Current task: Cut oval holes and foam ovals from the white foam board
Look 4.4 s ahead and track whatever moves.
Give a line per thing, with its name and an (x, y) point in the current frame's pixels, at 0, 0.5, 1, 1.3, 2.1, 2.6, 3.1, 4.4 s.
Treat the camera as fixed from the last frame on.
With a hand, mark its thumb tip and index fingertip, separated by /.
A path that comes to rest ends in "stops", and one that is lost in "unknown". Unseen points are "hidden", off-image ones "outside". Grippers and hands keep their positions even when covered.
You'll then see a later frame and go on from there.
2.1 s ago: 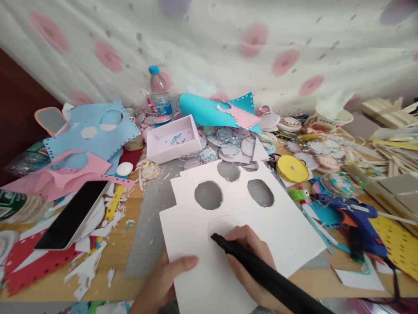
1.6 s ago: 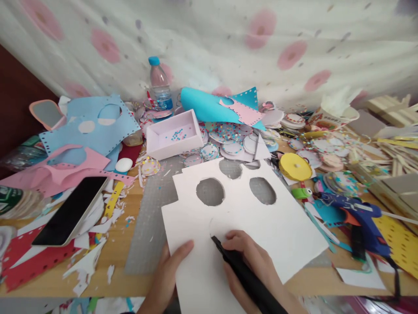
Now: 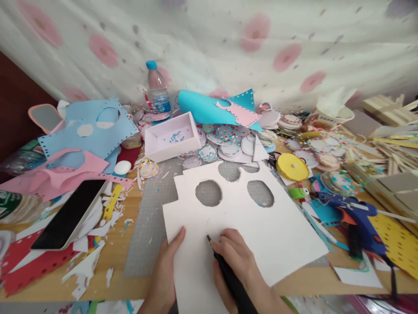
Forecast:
black utility knife: (234, 281) (238, 281) (239, 281) (239, 281) (242, 280) (247, 283) (251, 286) outside
left hand: (186, 228)/(185, 221) (187, 231)/(193, 225) unknown
right hand: (221, 257)/(210, 255) (225, 261)/(216, 254) (223, 259)/(217, 253) (223, 258)/(213, 251) (222, 257)/(214, 256) (223, 254)/(217, 258) (226, 258)/(219, 266) (249, 269)/(247, 258)

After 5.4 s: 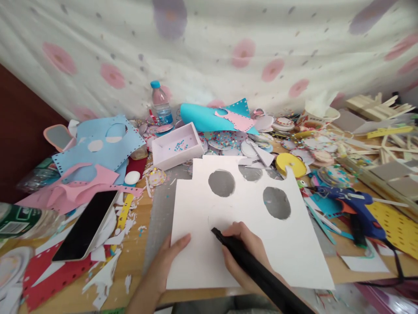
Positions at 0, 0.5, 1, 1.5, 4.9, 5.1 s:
white foam board with oval holes: (242, 216) (242, 217) (244, 220) (245, 220) hidden (226, 217)
black utility knife: (261, 274) (246, 270) (258, 266) (261, 260) (294, 250) (293, 260)
right hand: (227, 249)/(227, 240) (222, 246)/(220, 241) (224, 245)/(223, 242) (226, 246)/(224, 244) (250, 232)/(249, 229) (245, 240)/(244, 237)

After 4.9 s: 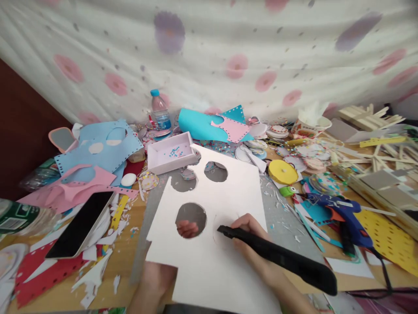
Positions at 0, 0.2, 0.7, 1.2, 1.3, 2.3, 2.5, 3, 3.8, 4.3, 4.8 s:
black utility knife: (276, 254) (274, 264) (259, 281) (243, 285) (243, 285) (257, 285) (259, 284) (263, 282) (259, 282) (257, 283) (262, 284)
right hand: (236, 235)/(235, 233) (230, 243)/(230, 240) (230, 261)/(228, 255) (225, 262)/(219, 263) (224, 263)/(220, 263) (226, 260)/(221, 259) (228, 260)/(223, 260) (229, 261)/(226, 258) (229, 262)/(227, 257) (227, 262)/(222, 260) (228, 263)/(226, 262)

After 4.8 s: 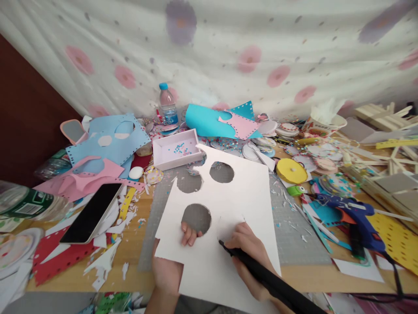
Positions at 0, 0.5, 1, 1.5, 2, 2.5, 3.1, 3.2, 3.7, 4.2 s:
white foam board with oval holes: (222, 220) (222, 220) (244, 239) (235, 213) (232, 217) stops
black utility knife: (268, 278) (273, 281) (377, 308) (272, 255) (254, 266) (247, 269) (247, 262) (247, 262) (251, 262) (253, 260)
left hand: (169, 231)/(177, 233) (170, 230)/(177, 233) (164, 200)/(172, 208) (182, 191)/(189, 193) stops
right hand: (234, 257)/(232, 256) (241, 256)/(238, 260) (334, 274)/(314, 262) (230, 232)/(223, 230) (222, 236)/(215, 231) (218, 236)/(212, 233) (215, 235)/(210, 234) (215, 235)/(210, 234) (217, 240)/(211, 239) (217, 242)/(213, 245)

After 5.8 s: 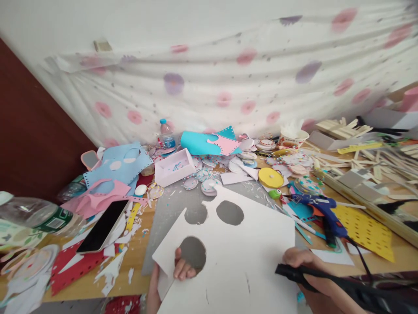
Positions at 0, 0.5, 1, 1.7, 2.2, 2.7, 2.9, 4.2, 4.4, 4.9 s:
white foam board with oval holes: (230, 260) (231, 257) (235, 251) (213, 233) (207, 222) (211, 223) (212, 223) stops
black utility knife: (340, 288) (278, 176) (221, 156) (239, 121) (321, 172) (261, 221) (264, 248) (242, 257) stops
left hand: (164, 256)/(178, 252) (169, 248)/(181, 248) (175, 240)/(187, 241) (159, 236)/(168, 232) (164, 241)/(169, 227) unknown
right hand: (314, 280)/(297, 275) (258, 181)/(254, 187) (214, 163)/(214, 164) (229, 125)/(229, 128) (280, 164)/(272, 169) (229, 213)/(232, 212) (229, 227)/(235, 225) (222, 238)/(221, 235) (221, 236)/(222, 234) (221, 234)/(222, 234)

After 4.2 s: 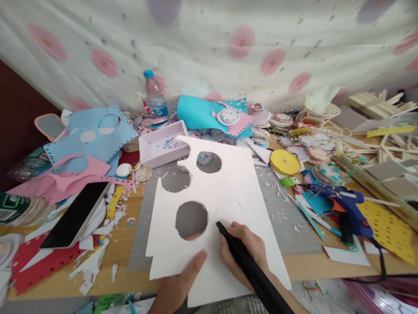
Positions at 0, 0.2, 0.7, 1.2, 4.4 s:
white foam board with oval holes: (214, 216) (214, 216) (215, 216) (214, 217) (197, 235)
black utility knife: (253, 270) (255, 271) (256, 269) (260, 270) (269, 256)
left hand: (204, 249)/(201, 238) (203, 248)/(199, 236) (203, 250)/(200, 238) (202, 248)/(199, 236) (197, 235)/(192, 226)
right hand: (225, 238)/(226, 238) (225, 237)/(227, 237) (225, 234)/(227, 235) (223, 237)/(227, 239) (224, 231)/(226, 229)

